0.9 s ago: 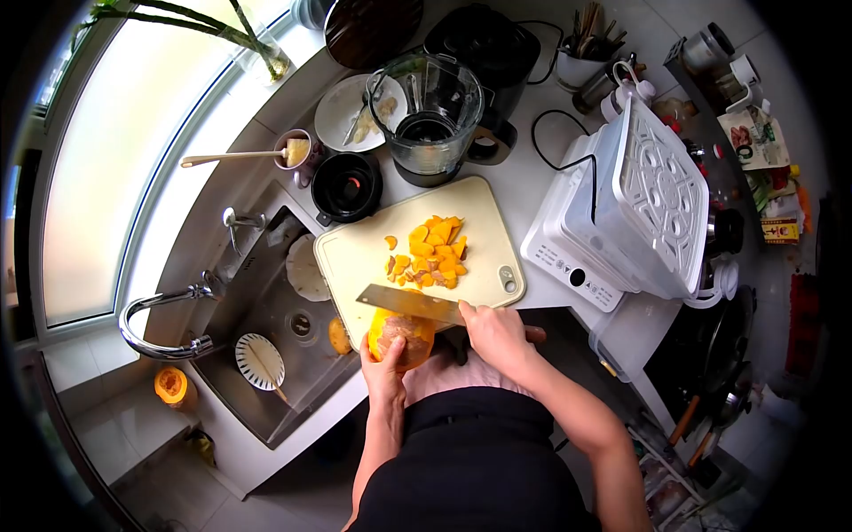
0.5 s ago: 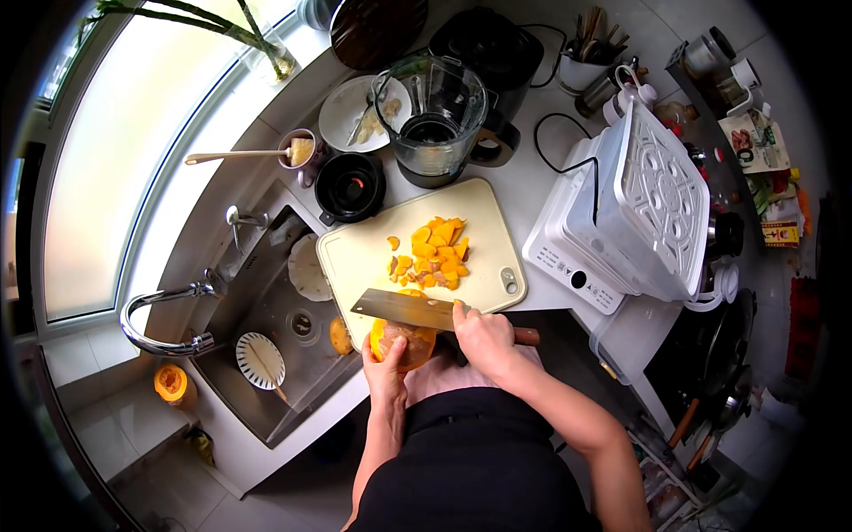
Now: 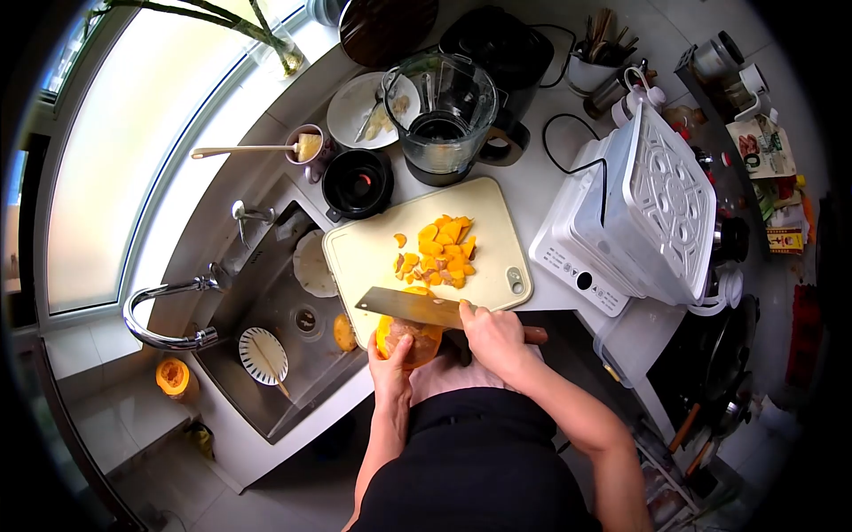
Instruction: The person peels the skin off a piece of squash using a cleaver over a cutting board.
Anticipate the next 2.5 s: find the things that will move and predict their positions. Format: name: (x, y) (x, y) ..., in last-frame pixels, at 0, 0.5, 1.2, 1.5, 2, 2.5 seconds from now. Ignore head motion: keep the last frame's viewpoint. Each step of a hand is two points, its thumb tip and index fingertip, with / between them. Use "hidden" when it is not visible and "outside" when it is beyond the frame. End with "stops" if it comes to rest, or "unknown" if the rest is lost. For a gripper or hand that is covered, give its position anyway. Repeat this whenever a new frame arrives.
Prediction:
cleaver with wooden handle: (435, 311) (426, 306) (452, 321) (448, 322) (438, 316) (428, 318)
right hand: (472, 324)/(467, 303) (460, 315)/(458, 298) (489, 339)/(485, 320) (482, 340)/(479, 323) (474, 335)/(473, 325) (465, 335)/(464, 316)

